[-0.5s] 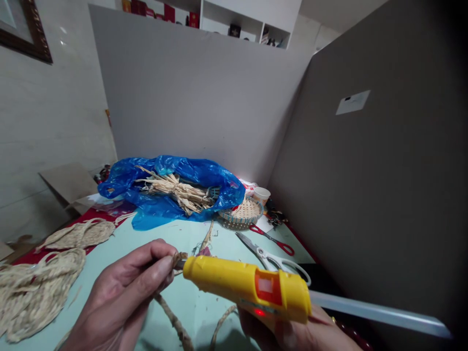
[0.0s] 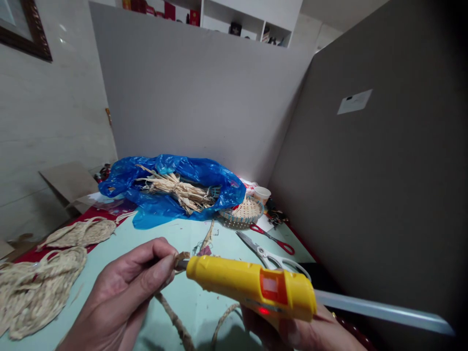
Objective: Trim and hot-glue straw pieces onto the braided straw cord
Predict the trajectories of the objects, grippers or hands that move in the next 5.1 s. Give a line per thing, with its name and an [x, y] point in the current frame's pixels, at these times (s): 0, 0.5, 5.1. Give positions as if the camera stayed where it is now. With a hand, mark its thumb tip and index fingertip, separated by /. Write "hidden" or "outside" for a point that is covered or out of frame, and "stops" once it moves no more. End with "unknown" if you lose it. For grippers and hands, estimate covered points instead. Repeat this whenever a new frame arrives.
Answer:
yellow hot glue gun: [266, 282] [281, 278] [251, 267]
left hand: [176, 258]/[174, 257] [171, 248]/[170, 250] unknown

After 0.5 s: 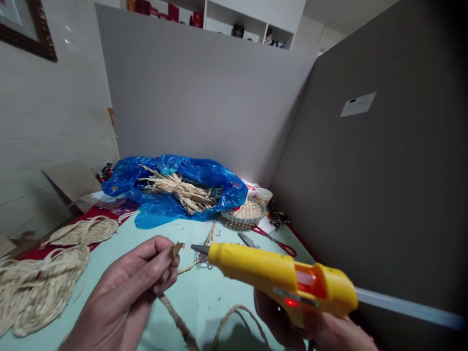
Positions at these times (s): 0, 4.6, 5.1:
yellow hot glue gun: [285, 280] [254, 268] [252, 269]
right hand: [296, 280]/[271, 325] [272, 253]/[258, 318] [267, 255]/[250, 312]

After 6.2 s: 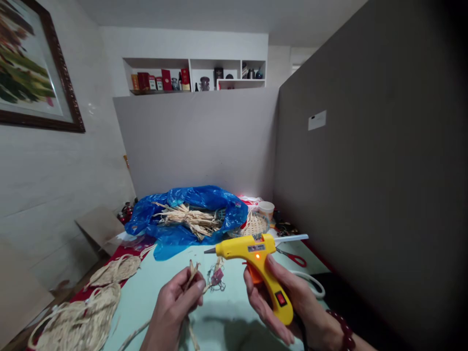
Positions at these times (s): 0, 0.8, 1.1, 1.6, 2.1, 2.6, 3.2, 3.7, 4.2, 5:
yellow hot glue gun: [255, 255] [253, 264] [255, 263] [249, 273] [245, 277] [241, 286] [236, 296] [235, 298] [234, 300] [233, 302]
left hand: [205, 274]/[204, 284] [195, 271]/[198, 257] [198, 274]/[199, 259] [190, 265]/[197, 272] [194, 269]/[192, 265] [188, 270]/[186, 274] [193, 272]/[186, 276] stops
right hand: [262, 253]/[247, 293] [262, 264]/[251, 306] [264, 264]/[251, 305] [256, 285]/[255, 319] [253, 291]/[250, 321] [248, 307]/[249, 336] [240, 309]/[254, 336] [236, 322]/[257, 326] [239, 330]/[260, 333] [239, 337]/[262, 331]

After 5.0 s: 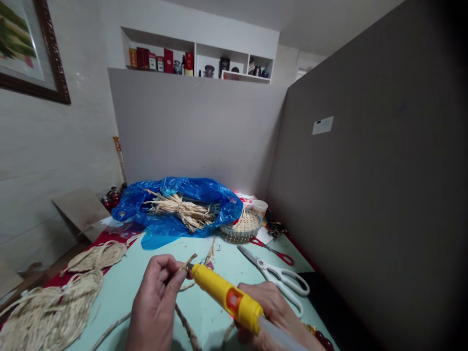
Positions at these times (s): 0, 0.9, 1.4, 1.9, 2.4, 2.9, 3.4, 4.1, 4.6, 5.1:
yellow hot glue gun: [227, 295] [225, 295] [231, 287] [233, 282] [230, 286] [232, 281] [231, 279] [238, 274] [244, 252] [238, 272]
left hand: [187, 262]/[178, 268] [188, 264]/[178, 268] [186, 262]/[179, 268] [187, 263]/[179, 267] [188, 264]/[178, 268] [187, 263]/[177, 267] [188, 262]/[178, 266] [187, 260]/[177, 257] [183, 258]/[179, 259] [190, 265]/[186, 261]
right hand: [232, 331]/[254, 325] [241, 317]/[250, 331] [237, 313]/[259, 331] [240, 306]/[255, 333] [239, 319]/[252, 329] [240, 307]/[250, 325] [238, 307]/[248, 320] [250, 283]/[226, 298] [253, 253]/[231, 271] [252, 281]/[232, 302]

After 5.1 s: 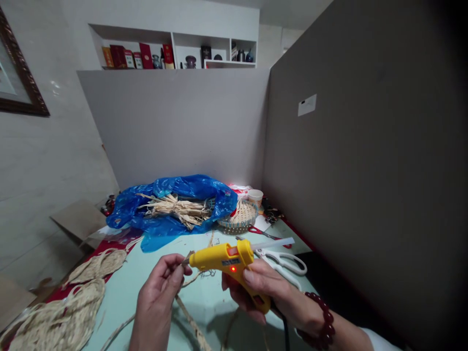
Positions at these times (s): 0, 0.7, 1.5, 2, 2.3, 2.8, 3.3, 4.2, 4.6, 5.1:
yellow hot glue gun: [231, 263] [228, 266] [230, 262] [228, 265] [226, 267] [225, 267] [239, 249] [238, 246] [237, 244] [243, 244]
braided straw cord: [188, 316] [188, 317] [187, 316] [187, 315] [186, 315] [187, 314] [189, 315] [189, 325] [191, 329] [197, 338]
left hand: [184, 263]/[182, 259] [185, 261]/[182, 259] [183, 262]/[180, 260] [183, 263]/[180, 260] [183, 262]/[180, 260] [183, 261]/[178, 259] [174, 267]/[181, 262] [186, 266]/[185, 282] [195, 267]/[194, 286] [203, 277]/[207, 281]
right hand: [243, 270]/[228, 292] [242, 273]/[228, 303] [242, 271]/[238, 297] [241, 277]/[243, 297] [236, 284]/[242, 298] [235, 289]/[245, 298] [249, 255]/[239, 284] [247, 249]/[236, 275] [245, 246]/[234, 269] [245, 246]/[232, 261]

